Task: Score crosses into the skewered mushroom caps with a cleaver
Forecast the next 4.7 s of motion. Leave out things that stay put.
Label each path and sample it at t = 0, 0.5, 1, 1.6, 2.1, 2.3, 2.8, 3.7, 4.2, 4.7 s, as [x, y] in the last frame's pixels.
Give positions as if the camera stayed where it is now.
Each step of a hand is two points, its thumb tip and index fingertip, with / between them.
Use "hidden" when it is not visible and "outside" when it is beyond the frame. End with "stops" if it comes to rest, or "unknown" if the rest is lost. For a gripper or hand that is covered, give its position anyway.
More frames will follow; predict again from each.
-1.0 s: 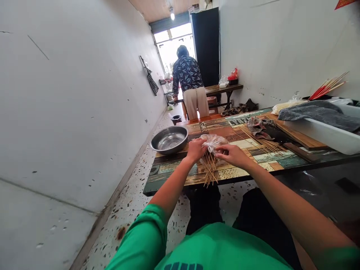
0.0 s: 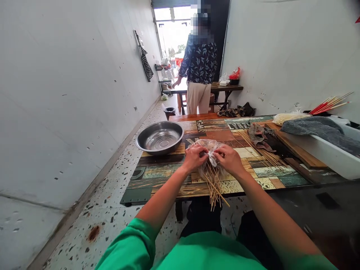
clear plastic bag: [208, 154] [207, 153] [211, 154] [214, 152] [207, 158] [208, 158] [209, 156] [213, 152] [213, 152] [210, 171]
bunch of skewered mushrooms: [209, 161] [209, 161] [209, 161] [209, 161] [209, 161] [209, 161] [204, 163] [208, 157] [216, 157] [238, 170]
left hand: [207, 155]/[208, 153] [210, 155]/[210, 155] [206, 153]/[207, 153] [198, 152]/[197, 153] [173, 161]/[173, 156] [179, 161]/[177, 154] [180, 166]/[182, 161] [204, 186]/[211, 182] [190, 171]/[189, 165] [187, 156]/[192, 161]
right hand: [214, 154]/[213, 156] [214, 152]/[210, 153] [217, 154]/[214, 155] [232, 149]/[230, 151] [243, 177]/[242, 179] [221, 192]/[217, 199] [212, 179]/[206, 188] [207, 168]/[206, 173] [212, 170]/[212, 176] [232, 197]/[232, 204]

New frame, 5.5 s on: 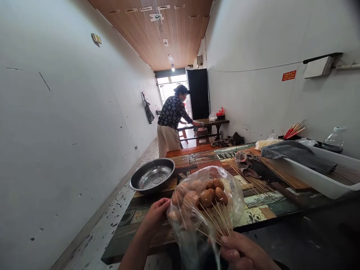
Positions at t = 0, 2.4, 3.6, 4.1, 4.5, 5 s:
clear plastic bag: [204, 210] [149, 121] [180, 241] [188, 225] [226, 229] [274, 233]
bunch of skewered mushrooms: [205, 198] [181, 200] [209, 178] stops
left hand: [173, 201]/[171, 205] [84, 118]/[99, 111] [163, 208]/[161, 204] unknown
right hand: [223, 238]/[216, 243] [198, 224]/[193, 230] [174, 238]/[170, 214] [190, 241]/[187, 231] [251, 246]/[244, 230] [287, 195]/[285, 192]

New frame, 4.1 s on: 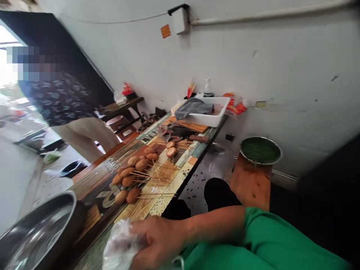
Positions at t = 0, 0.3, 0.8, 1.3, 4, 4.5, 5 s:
clear plastic bag: [121, 246] [165, 202] [201, 166] [191, 151] hidden hidden hidden
right hand: outside/[110, 264] [184, 197]/[177, 190] [198, 140]/[197, 138] [195, 151]/[189, 142] unknown

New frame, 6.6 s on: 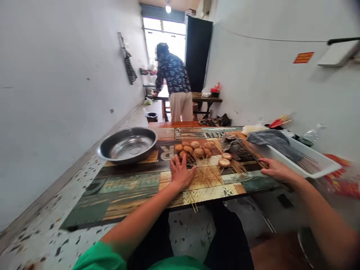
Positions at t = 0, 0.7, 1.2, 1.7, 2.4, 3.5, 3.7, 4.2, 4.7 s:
bunch of skewered mushrooms: [194, 152] [210, 148] [215, 148] [209, 148] stops
cleaver with wooden handle: [247, 152] [249, 160] [273, 187] [242, 192] [203, 188] [203, 191] [203, 191] [200, 189] [199, 190]
skewered mushroom cap: hidden hidden hidden [182, 152] [171, 168] stops
left hand: [195, 166]/[184, 155] [210, 157]/[201, 147] [208, 146]/[212, 144] [185, 169]/[191, 162] [175, 182]/[174, 173] [173, 182]/[178, 174] stops
right hand: [262, 170]/[257, 162] [257, 181]/[254, 168] [263, 209]/[259, 223] [243, 216]/[244, 236] [210, 204]/[215, 211] [208, 204]/[215, 209] [208, 204]/[214, 207] [207, 198]/[212, 206] [206, 198]/[211, 205]

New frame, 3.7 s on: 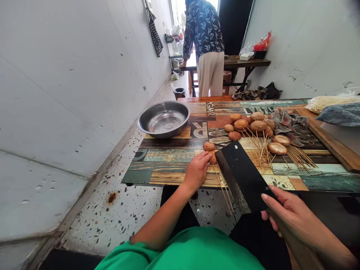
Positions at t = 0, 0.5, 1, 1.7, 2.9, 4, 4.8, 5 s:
cleaver with wooden handle: [243, 177] [239, 175] [238, 175] [228, 176] [230, 180] [252, 177] [265, 184] [261, 184]
left hand: [208, 162]/[214, 155] [209, 162]/[214, 156] [209, 162]/[214, 156] [213, 165]/[215, 164] [211, 165]/[215, 163] [217, 161]/[214, 158] [213, 154]/[212, 156] [210, 148]/[209, 151]
right hand: [256, 197]/[262, 201] [254, 190]/[259, 198] [253, 189]/[257, 197] [264, 212]/[253, 204] [268, 218]/[253, 203] [284, 209]/[274, 206] [288, 216]/[283, 222] unknown

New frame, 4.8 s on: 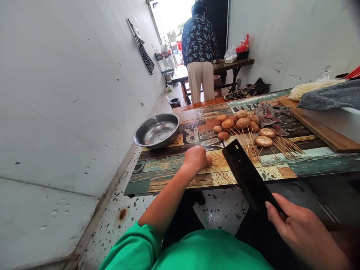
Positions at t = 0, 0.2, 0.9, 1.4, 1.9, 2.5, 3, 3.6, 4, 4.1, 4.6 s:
cleaver with wooden handle: [247, 176] [244, 177] [236, 179] [226, 177] [217, 176] [216, 178] [212, 177] [214, 171] [206, 180] stops
skewered mushroom cap: hidden hidden hidden [173, 170] [186, 168] [184, 169] [184, 169] [185, 168] hidden hidden hidden
skewered mushroom cap: [208, 160] [208, 160] [205, 160] [184, 169] hidden hidden hidden hidden [197, 165] stops
left hand: [203, 156]/[203, 158] [199, 150]/[200, 153] [201, 164]/[208, 154] [187, 176]/[185, 166] [194, 173]/[190, 164] [194, 172]/[191, 164] [194, 172]/[193, 165] [195, 172]/[192, 164] [194, 173]/[194, 169] stops

